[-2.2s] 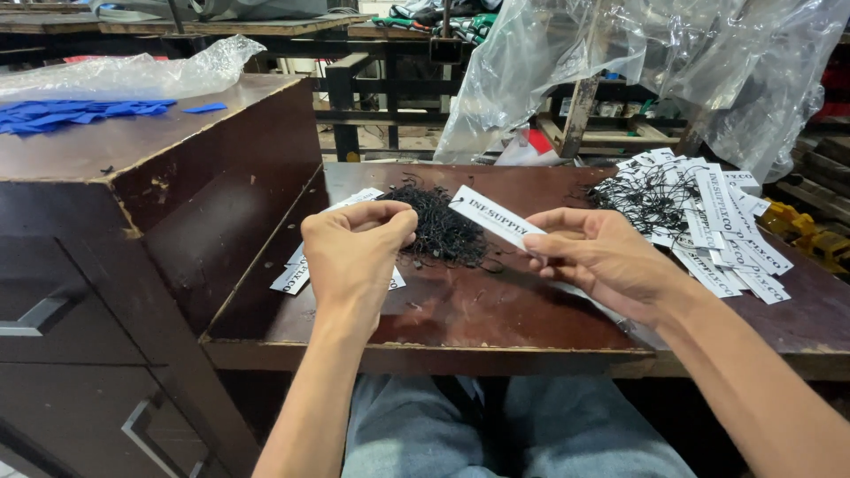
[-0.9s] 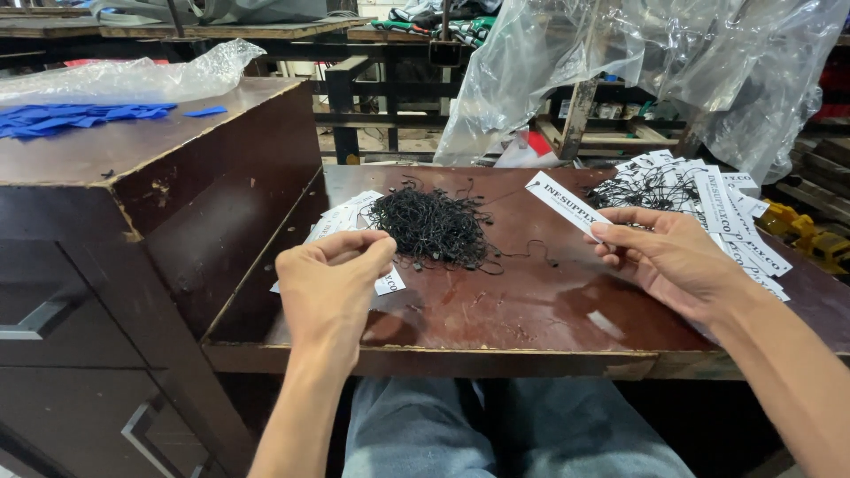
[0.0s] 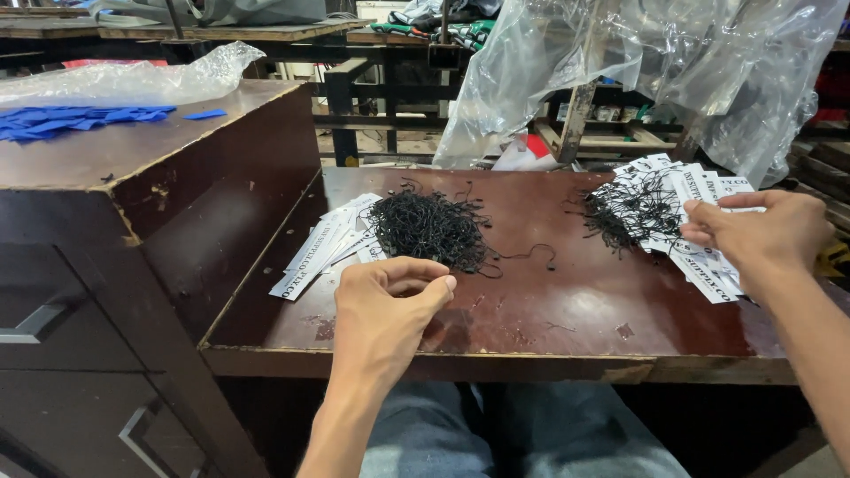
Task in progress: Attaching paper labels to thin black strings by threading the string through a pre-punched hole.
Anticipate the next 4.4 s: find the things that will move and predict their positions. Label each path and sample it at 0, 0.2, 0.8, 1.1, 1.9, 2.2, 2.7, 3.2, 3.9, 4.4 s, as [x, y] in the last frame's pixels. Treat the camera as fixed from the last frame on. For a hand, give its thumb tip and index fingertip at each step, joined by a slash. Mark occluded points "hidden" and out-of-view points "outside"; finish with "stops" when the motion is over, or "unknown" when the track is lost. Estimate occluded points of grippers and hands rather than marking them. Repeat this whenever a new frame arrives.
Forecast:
white printed paper label: [688, 200] [674, 208] [651, 225] stops
thin black string: [529, 252] [529, 252] [529, 252] [506, 260] [479, 265] [470, 267] [475, 265] [479, 263] [477, 260] [483, 265]
left hand: [452, 279]/[456, 283] [450, 279]/[457, 282] [450, 286]/[451, 277] [449, 283]/[451, 275] [468, 237]/[466, 232] [444, 225]/[443, 217] [460, 248]/[451, 217] [349, 232]/[338, 211] [297, 250]/[294, 240] [370, 239]/[356, 222]
right hand: [685, 203]/[712, 214] [673, 210]/[696, 218] [532, 249]/[532, 244] [518, 258]/[519, 255] [483, 263]/[484, 268] [488, 272]/[487, 275] [451, 250]/[451, 236] [482, 256]/[477, 255] [481, 249]/[475, 247] [485, 253]/[484, 242]

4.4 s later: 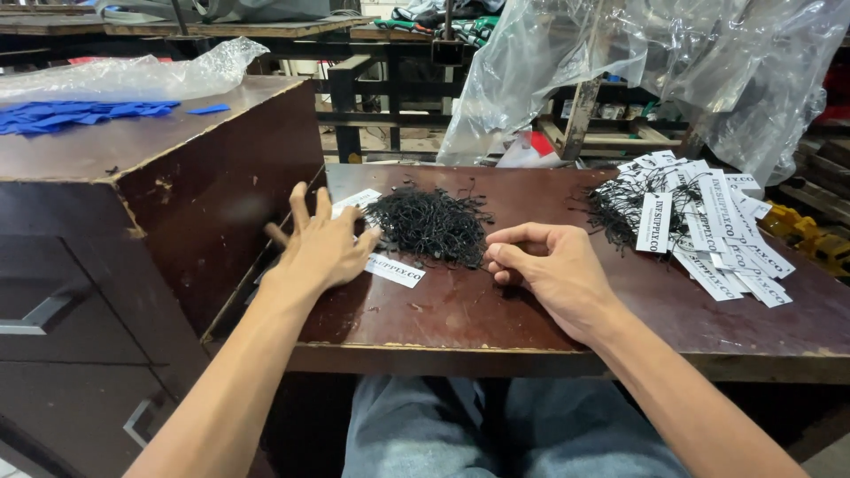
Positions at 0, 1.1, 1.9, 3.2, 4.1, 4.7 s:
fanned stack of white labels: [337, 232] [341, 229] [321, 232] [331, 251] [335, 250] [320, 251]
left hand: [372, 235]/[359, 218] [363, 220]/[334, 212] [334, 270]/[306, 265] [341, 225]/[346, 237] [324, 223]/[338, 213] [478, 221]/[486, 225]

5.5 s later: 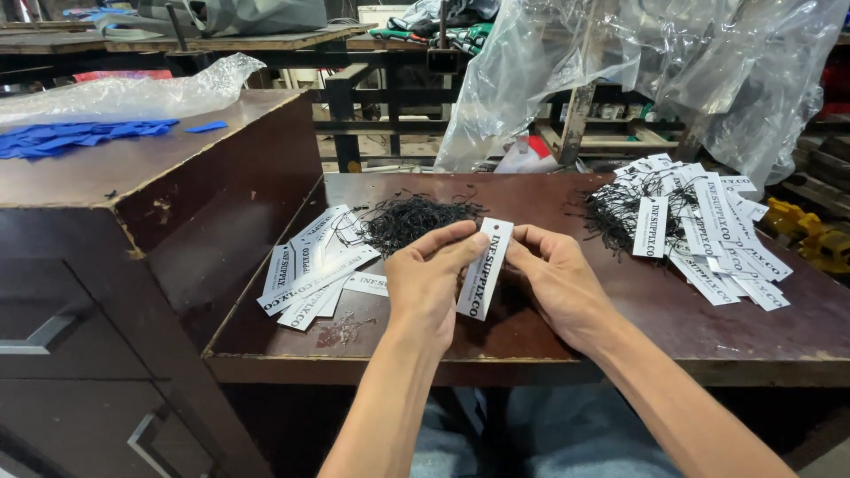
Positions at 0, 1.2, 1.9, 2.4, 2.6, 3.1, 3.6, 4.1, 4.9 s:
white printed paper label: [485, 268] [502, 271] [521, 281] [532, 281] [532, 282] [532, 283] [465, 251] [489, 219] [526, 211]
left hand: [497, 236]/[478, 225] [495, 247]/[478, 224] [506, 255]/[492, 230] [504, 255]/[494, 232] [503, 256]/[494, 235] [495, 255]/[493, 248] [430, 244]/[428, 234] [405, 220]/[399, 211] [364, 222]/[361, 227]
right hand: [494, 233]/[481, 242] [499, 231]/[487, 243] [503, 235]/[486, 237] [500, 244]/[491, 242] [497, 246]/[489, 243] [504, 247]/[495, 248] [494, 248]/[494, 245] [526, 227]/[521, 226] [568, 230]/[562, 223]

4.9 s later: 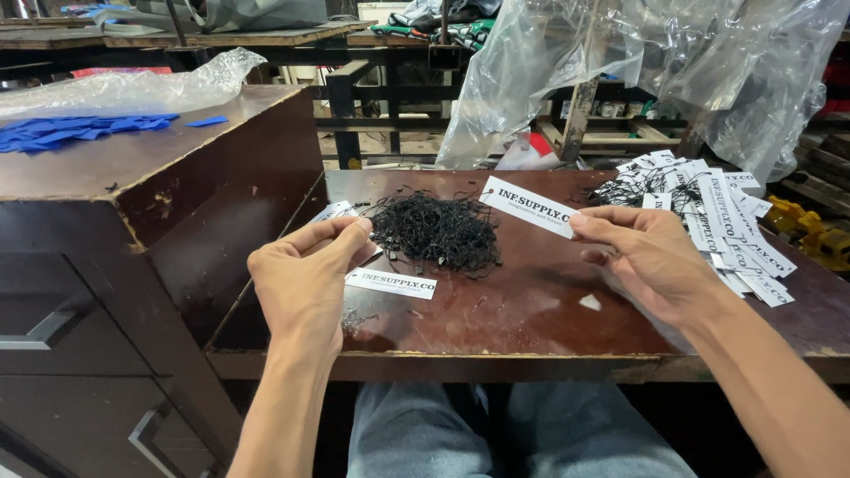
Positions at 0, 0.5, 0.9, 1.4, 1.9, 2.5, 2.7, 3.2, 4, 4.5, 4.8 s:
white printed paper label: [531, 207] [548, 197] [555, 189] [661, 166] [734, 178] [731, 206] hidden hidden hidden hidden hidden
tangled pile of black strings: [433, 231] [433, 231] [433, 231] [433, 231] [433, 231] [433, 231] [433, 231] [422, 229] [423, 220] [479, 220] [491, 214]
fanned stack of white labels: [329, 220] [329, 220] [329, 220] [329, 220] [329, 220] [329, 220] [329, 220] [329, 242] stops
thin black string: [428, 206] [452, 200] [511, 178] hidden hidden hidden hidden hidden hidden hidden hidden
left hand: [369, 217]/[366, 221] [394, 223]/[391, 225] [400, 227]/[385, 235] [490, 270]/[483, 265] [484, 277]/[487, 281] [381, 290]/[377, 279] [366, 286]/[370, 271] [354, 255]/[334, 244] [341, 255]/[328, 243] [349, 257]/[331, 241] [350, 260]/[344, 249]
right hand: [574, 225]/[568, 219] [589, 218]/[585, 213] [592, 211]/[590, 206] [696, 197]/[700, 189] [742, 202]/[743, 212] [735, 188]/[749, 205] [670, 198]/[681, 208] [448, 249]/[442, 225] [436, 221]/[438, 208] [488, 186]/[478, 173] [371, 236]/[371, 218]

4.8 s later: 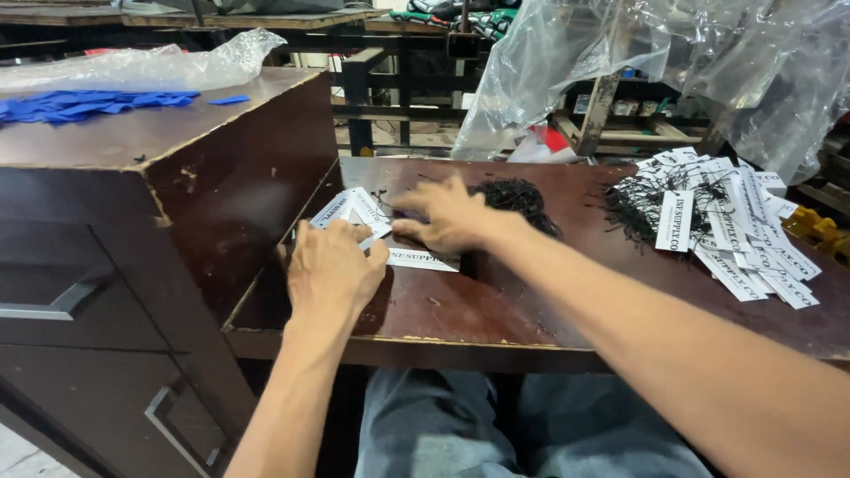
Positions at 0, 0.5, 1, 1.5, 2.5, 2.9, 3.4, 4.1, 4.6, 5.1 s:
white printed paper label: hidden hidden hidden hidden [336, 230] [348, 238] [393, 222] [467, 221] [461, 238] [476, 242]
tangled pile of black strings: [511, 206] [511, 216] [470, 204] [497, 181] stops
fanned stack of white labels: [347, 223] [346, 222] [350, 233] [349, 243] [351, 245] [360, 241] stops
thin black string: hidden hidden hidden hidden hidden [461, 236] [473, 226] [487, 224] [482, 222] hidden
left hand: [369, 246]/[362, 235] [360, 244]/[344, 232] [352, 245]/[341, 224] [345, 246]/[318, 222] [346, 243]/[322, 216] [362, 248]/[338, 209] [404, 226]/[398, 220] [468, 210]/[475, 207] [468, 204]/[469, 206] [490, 210]/[480, 206]
right hand: [390, 224]/[389, 205] [520, 215]/[529, 192] [477, 186]/[471, 169] [446, 235]/[445, 232] [441, 204]/[442, 211] [466, 229]/[469, 215] [487, 223]/[478, 216] [487, 216]/[485, 214] [484, 217]/[483, 213] [481, 216]/[476, 209]

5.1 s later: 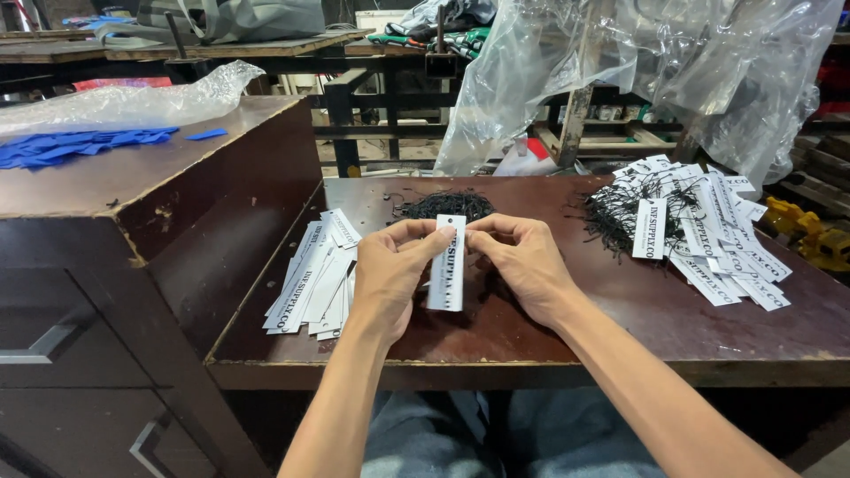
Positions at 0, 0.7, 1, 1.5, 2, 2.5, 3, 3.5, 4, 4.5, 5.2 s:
white printed paper label: [448, 263] [453, 270] [456, 268] [459, 270] [465, 275] [438, 270] [431, 225] [463, 203] [480, 197] [494, 177] [504, 206]
thin black string: hidden hidden hidden hidden hidden [430, 241] [392, 219] [394, 206] [395, 203] [404, 195] [427, 208]
left hand: [458, 231]/[450, 228] [451, 239]/[447, 219] [450, 238]/[444, 220] [455, 239]/[451, 225] [458, 240]/[454, 233] [417, 240]/[413, 227] [386, 228]/[382, 220] [371, 229]/[365, 221] [353, 222]/[346, 216] [368, 227]/[363, 219] [383, 211]/[381, 210]
right hand: [452, 237]/[447, 230] [453, 237]/[448, 230] [451, 237]/[445, 230] [451, 235]/[446, 232] [443, 235]/[440, 238] [448, 237]/[448, 236] [456, 242]/[456, 231] [484, 209]/[487, 198] [506, 203]/[505, 196] [524, 182]/[522, 174] [524, 214]/[528, 200]

